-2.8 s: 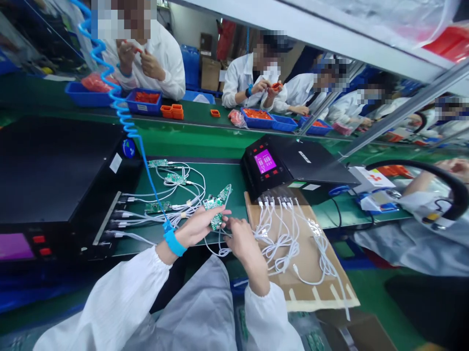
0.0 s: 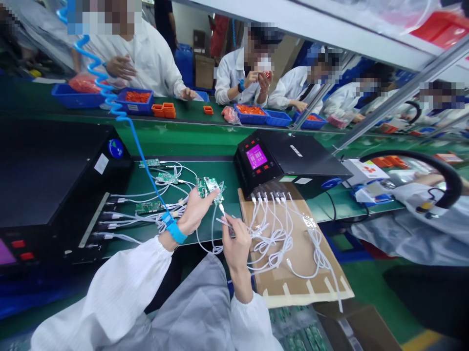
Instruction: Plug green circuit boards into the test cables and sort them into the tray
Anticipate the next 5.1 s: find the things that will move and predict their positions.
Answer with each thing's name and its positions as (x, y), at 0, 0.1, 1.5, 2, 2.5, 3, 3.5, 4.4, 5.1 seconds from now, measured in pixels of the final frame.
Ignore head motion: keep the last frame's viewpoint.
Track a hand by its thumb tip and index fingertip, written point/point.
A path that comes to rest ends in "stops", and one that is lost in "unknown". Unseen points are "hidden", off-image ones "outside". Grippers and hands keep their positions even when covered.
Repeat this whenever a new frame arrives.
stack of green circuit boards: (208, 187) (210, 188) (224, 197) (228, 200) (231, 205) (230, 203) (229, 202) (219, 193) (225, 217)
green circuit board: (216, 193) (219, 191) (235, 197) (237, 200) (239, 203) (238, 202) (238, 199) (232, 196) (231, 200)
white test cable: (222, 209) (223, 210) (244, 198) (244, 202) (245, 202) (244, 201) (245, 201) (226, 208) (225, 211)
left hand: (221, 188)/(214, 185) (224, 188)/(218, 185) (240, 198)/(233, 195) (245, 202)/(238, 196) (244, 206)/(244, 201) (241, 206)/(239, 199) (243, 204)/(243, 199) (232, 193)/(230, 191) (233, 212)/(233, 211)
right hand: (224, 221)/(221, 215) (224, 220)/(220, 216) (247, 202)/(244, 198) (248, 206)/(245, 202) (249, 206)/(245, 202) (248, 205)/(245, 202) (250, 201)/(245, 200) (238, 192)/(234, 192) unknown

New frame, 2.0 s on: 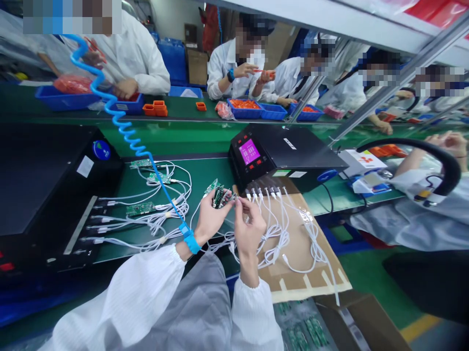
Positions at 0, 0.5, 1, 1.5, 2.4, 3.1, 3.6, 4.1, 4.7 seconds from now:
stack of green circuit boards: (219, 198) (222, 203) (221, 201) (221, 200) (211, 191) (217, 215) (221, 237) (225, 244) (227, 235)
white test cable: (237, 199) (237, 199) (237, 198) (237, 198) (220, 206) (219, 209) stops
white test cable: hidden hidden hidden hidden hidden hidden (256, 211) (279, 211) (299, 205)
left hand: (236, 199)/(230, 194) (236, 203)/(235, 198) (233, 203)/(231, 196) (235, 201)/(235, 196) (224, 190)/(222, 189) (225, 210)/(225, 209) (231, 243)/(230, 241) (234, 252)/(234, 249) (239, 243)/(239, 240)
right hand: (240, 203)/(237, 199) (241, 204)/(237, 199) (239, 202)/(237, 199) (241, 198)/(236, 197) (231, 189)/(228, 190) unknown

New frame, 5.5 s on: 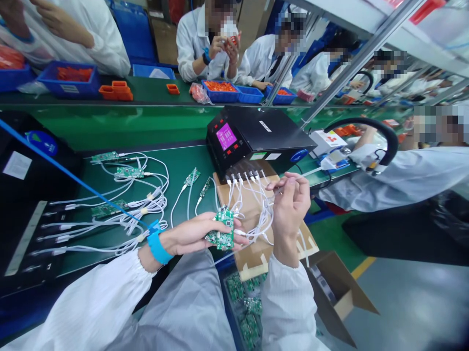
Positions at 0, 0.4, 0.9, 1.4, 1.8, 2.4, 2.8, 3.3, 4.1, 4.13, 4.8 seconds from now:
stack of green circuit boards: (222, 230) (218, 214) (207, 196) (207, 194) (207, 194) (205, 196) (203, 192) (217, 201) (223, 205) (223, 205) (225, 208)
green circuit board: hidden hidden hidden (218, 201) (217, 196) (215, 197) (214, 190) (232, 196) (236, 203) stops
white test cable: (279, 188) (241, 213) (231, 217) (228, 215) (227, 214) (226, 214) (222, 213) (248, 200) (243, 200) stops
left hand: (237, 229)/(242, 226) (233, 214)/(238, 210) (217, 192)/(219, 192) (227, 191)/(225, 191) (222, 189)/(220, 188) (220, 194)/(217, 194) (222, 189)/(217, 190) (236, 202)/(230, 192) (238, 208)/(239, 198) (238, 209)/(239, 198) (234, 214)/(238, 207)
right hand: (291, 177)/(284, 177) (242, 213)/(239, 217) (239, 224)/(235, 225) (234, 223)/(230, 225) (232, 223)/(227, 221) (231, 222)/(227, 221) (240, 224)/(237, 219) (249, 201)/(246, 203) (247, 202)/(244, 198) (247, 201)/(244, 198) (244, 202)/(240, 200)

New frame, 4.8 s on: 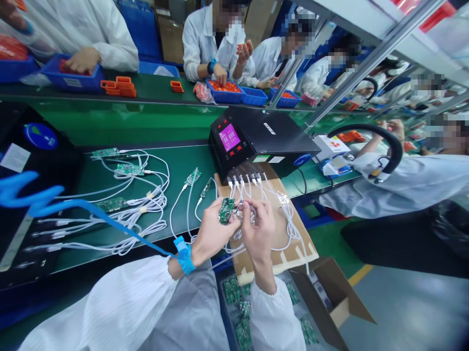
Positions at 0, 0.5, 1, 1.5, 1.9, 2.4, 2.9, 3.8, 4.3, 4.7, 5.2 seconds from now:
stack of green circuit boards: (226, 211) (222, 209) (223, 208) (218, 209) (224, 208) (207, 192) (203, 198) (229, 213) (233, 212) (230, 210) (228, 210)
green circuit board: (237, 209) (235, 208) (235, 205) (232, 203) (231, 202) (229, 200) (224, 204) hidden hidden hidden hidden
white test cable: (243, 205) (240, 204) (234, 221) (229, 236) (231, 233) (226, 219) (221, 222) hidden hidden hidden hidden
white test cable: hidden hidden hidden hidden hidden hidden (215, 233) (233, 237) stops
left hand: (235, 217)/(239, 209) (233, 215)/(236, 211) (236, 214)/(236, 201) (233, 213)/(230, 199) (237, 214)/(236, 202) (222, 191)/(222, 188) (217, 196)/(216, 194) (228, 201)/(236, 201) (234, 199)/(235, 203) (230, 198)/(233, 201) (226, 199)/(227, 197)
right hand: (246, 205)/(242, 202) (244, 204)/(239, 202) (243, 222)/(247, 213) (230, 242)/(227, 241) (230, 237)/(226, 235) (226, 224)/(225, 224) (220, 234)/(224, 231) (234, 246)/(230, 246) (232, 247)/(226, 246) stops

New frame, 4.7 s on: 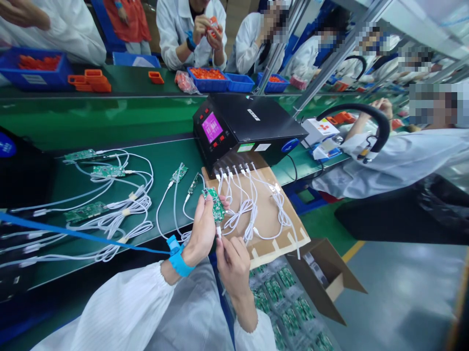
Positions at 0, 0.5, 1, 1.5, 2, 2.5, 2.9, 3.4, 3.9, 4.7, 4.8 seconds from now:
stack of green circuit boards: (215, 205) (214, 204) (214, 205) (214, 205) (214, 204) (214, 205) (217, 201) (216, 203) (213, 205) (223, 218) (223, 219)
green circuit board: hidden hidden hidden hidden hidden hidden (220, 207) (229, 207) (224, 210) (236, 214) (237, 215)
white test cable: (219, 231) (219, 230) (219, 231) (219, 231) (219, 232) (219, 233) (222, 230) (228, 228) (225, 234) (247, 214) (246, 214)
left hand: (213, 192)/(218, 195) (210, 193)/(213, 191) (212, 192)/(217, 194) (211, 192)/(219, 197) (212, 195)/(220, 198) (213, 197)/(222, 201) (212, 186)/(219, 182) (231, 202)/(227, 205) (226, 203)/(222, 206) (239, 216)/(236, 215) (240, 217)/(237, 217)
right hand: (219, 241)/(215, 244) (219, 241)/(214, 242) (220, 242)/(214, 242) (220, 241)/(214, 242) (219, 241)/(213, 243) (220, 240)/(212, 241) (223, 240)/(216, 237) (227, 239)/(221, 234) (233, 255)/(229, 245) (250, 221)/(249, 216) (249, 218)/(246, 214)

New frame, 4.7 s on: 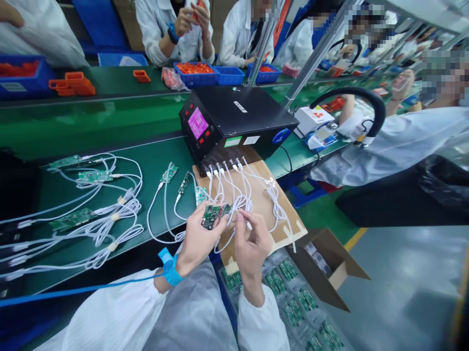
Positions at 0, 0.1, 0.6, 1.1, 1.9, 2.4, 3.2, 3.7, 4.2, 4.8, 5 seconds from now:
stack of green circuit boards: (212, 216) (211, 217) (213, 222) (217, 223) (208, 206) (194, 203) (245, 203) (255, 199) stops
white test cable: (236, 211) (234, 211) (232, 211) (234, 211) (227, 240) (216, 229) hidden hidden hidden hidden hidden
left hand: (228, 214)/(225, 212) (228, 215)/(226, 214) (229, 217)/(233, 214) (229, 217)/(237, 211) (223, 206)/(222, 196) (203, 202)/(203, 204) (258, 201)/(247, 197) (271, 196)/(254, 195) (269, 195)/(253, 196) (270, 198)/(258, 194) (268, 198)/(260, 187)
right hand: (239, 217)/(237, 212) (237, 215)/(235, 211) (235, 214)/(233, 212) (237, 215)/(235, 211) (255, 207)/(252, 207) (242, 202)/(241, 204) (270, 225)/(269, 221) (269, 228)/(268, 225) (270, 227)/(269, 223) (268, 228)/(268, 222) (283, 238)/(293, 229)

